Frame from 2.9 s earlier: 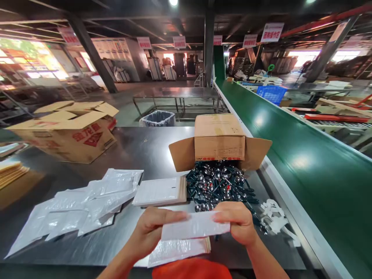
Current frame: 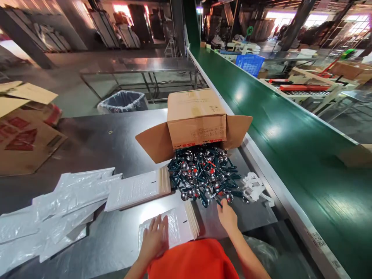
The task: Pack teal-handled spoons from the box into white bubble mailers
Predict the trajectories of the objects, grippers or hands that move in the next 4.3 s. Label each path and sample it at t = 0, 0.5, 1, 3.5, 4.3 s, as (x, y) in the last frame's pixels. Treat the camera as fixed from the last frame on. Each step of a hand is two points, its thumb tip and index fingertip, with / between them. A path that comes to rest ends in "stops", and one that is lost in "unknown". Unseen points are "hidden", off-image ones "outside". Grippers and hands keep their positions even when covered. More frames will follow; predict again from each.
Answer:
bunch of teal-handled spoons: hidden hidden (212, 155) (219, 184) (178, 218)
left hand: (157, 241)/(164, 218) (158, 235)/(165, 219) (160, 232)/(164, 219) unknown
right hand: (220, 206)/(220, 205) (215, 153)/(214, 151) (207, 160)/(212, 156) (215, 175)/(213, 175) (186, 230)/(171, 226)

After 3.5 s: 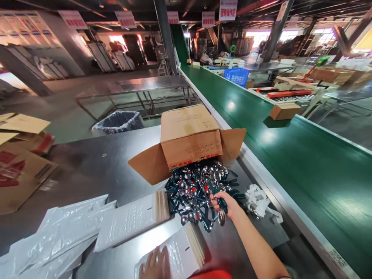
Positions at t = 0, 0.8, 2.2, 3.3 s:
bunch of teal-handled spoons: (219, 204) (175, 257) (176, 269) (176, 270)
right hand: (214, 194)/(212, 194) (184, 274)/(167, 269) outside/(168, 266) outside/(169, 271)

